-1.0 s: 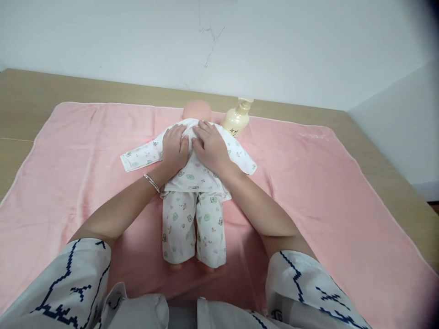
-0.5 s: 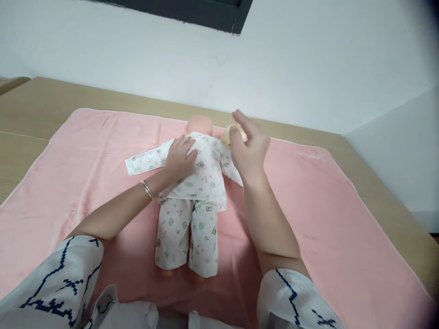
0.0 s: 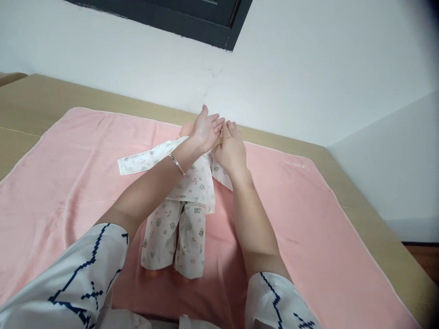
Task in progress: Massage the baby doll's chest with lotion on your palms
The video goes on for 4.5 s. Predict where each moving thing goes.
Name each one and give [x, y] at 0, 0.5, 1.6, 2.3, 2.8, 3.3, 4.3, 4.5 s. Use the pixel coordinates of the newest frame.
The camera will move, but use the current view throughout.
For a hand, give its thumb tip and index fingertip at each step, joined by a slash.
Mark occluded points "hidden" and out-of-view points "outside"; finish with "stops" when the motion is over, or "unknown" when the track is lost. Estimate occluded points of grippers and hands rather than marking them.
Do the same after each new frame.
left hand: [204, 103]/[222, 110] [197, 123]/[219, 129] [199, 168]/[195, 137] [197, 160]/[211, 138] [202, 215]/[188, 160] [138, 126]/[188, 102] [175, 143]/[182, 140] [174, 142]/[182, 139]
right hand: [221, 141]/[223, 122] [222, 140]/[222, 123] [196, 168]/[192, 136] unknown

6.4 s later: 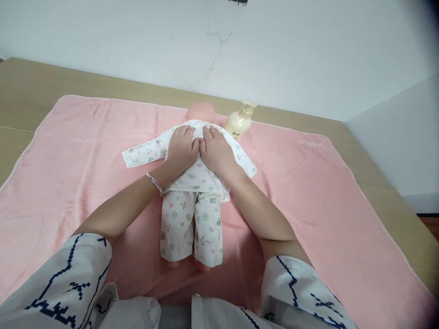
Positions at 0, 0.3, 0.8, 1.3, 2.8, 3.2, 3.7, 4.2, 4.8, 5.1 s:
left hand: [196, 138]/[198, 134] [194, 139]/[195, 131] [193, 140]/[194, 134] [193, 139]/[197, 135] [194, 138]/[197, 129] [193, 140]/[195, 139] [192, 142]/[195, 139] [190, 143]/[194, 141] [191, 144]/[195, 142] [192, 140]/[195, 132]
right hand: [201, 140]/[204, 128] [200, 140]/[203, 128] [203, 143]/[207, 145] [201, 141]/[203, 133] [202, 141]/[202, 125] [202, 145]/[200, 135] [201, 147]/[201, 134] [200, 147]/[201, 134] [199, 154]/[195, 139] [197, 146]/[198, 129]

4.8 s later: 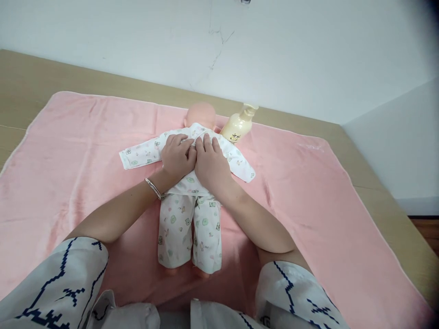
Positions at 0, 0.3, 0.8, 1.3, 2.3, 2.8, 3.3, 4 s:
left hand: [190, 146]/[194, 144] [192, 141]/[194, 134] [190, 141]/[192, 134] [192, 140]/[195, 137] [193, 144]/[195, 144] [193, 145]/[196, 143] [189, 138]/[194, 129] [187, 138]/[188, 126]
right hand: [198, 156]/[195, 140] [197, 147]/[198, 131] [196, 148]/[197, 132] [193, 149]/[197, 130] [197, 155]/[197, 140] [197, 153]/[197, 138] [207, 135]/[203, 122] [194, 149]/[190, 130]

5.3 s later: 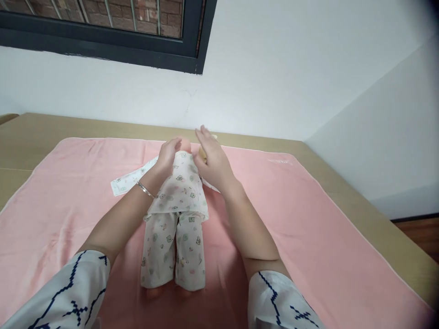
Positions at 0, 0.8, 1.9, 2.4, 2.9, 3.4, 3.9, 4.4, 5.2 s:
left hand: [177, 136]/[184, 138] [171, 134]/[193, 138] [195, 201]/[212, 171] [171, 203]/[185, 151] [187, 178]/[185, 151] [193, 176]/[193, 155] [180, 159]/[180, 148] [174, 159]/[178, 157] [168, 171]/[172, 159]
right hand: [195, 154]/[192, 131] [197, 146]/[202, 136] unknown

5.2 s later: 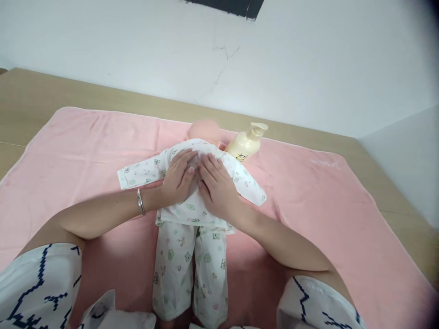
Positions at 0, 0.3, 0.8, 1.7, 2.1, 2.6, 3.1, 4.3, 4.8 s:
left hand: [193, 170]/[199, 153] [194, 170]/[198, 151] [199, 172]/[194, 148] [199, 170]/[199, 151] [202, 173]/[205, 154] [201, 175]/[203, 151] [200, 174]/[199, 151] [197, 173]/[201, 154] [197, 177]/[202, 159]
right hand: [200, 180]/[195, 160] [203, 168]/[201, 148] [205, 170]/[200, 151] [211, 161]/[206, 148] [207, 166]/[208, 148] [205, 170]/[207, 150] [203, 169]/[205, 150] [201, 174]/[209, 152] [204, 176]/[208, 156]

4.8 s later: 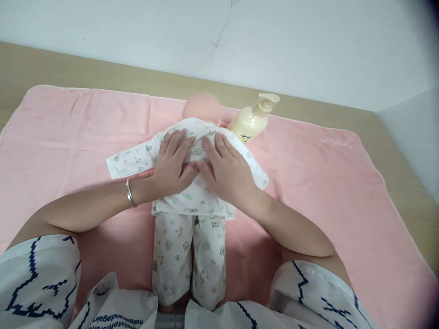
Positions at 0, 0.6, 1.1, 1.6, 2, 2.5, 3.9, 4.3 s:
left hand: [192, 163]/[197, 142] [193, 163]/[199, 143] [193, 163]/[196, 141] [192, 164]/[202, 150] [195, 164]/[203, 145] [195, 165]/[200, 140] [190, 160]/[194, 136] [192, 159]/[197, 140]
right hand: [200, 162]/[204, 139] [202, 152]/[204, 132] [200, 157]/[207, 133] [199, 163]/[201, 143] [203, 150]/[205, 131] [198, 158]/[201, 133] [200, 158]/[193, 136] [199, 160]/[192, 142]

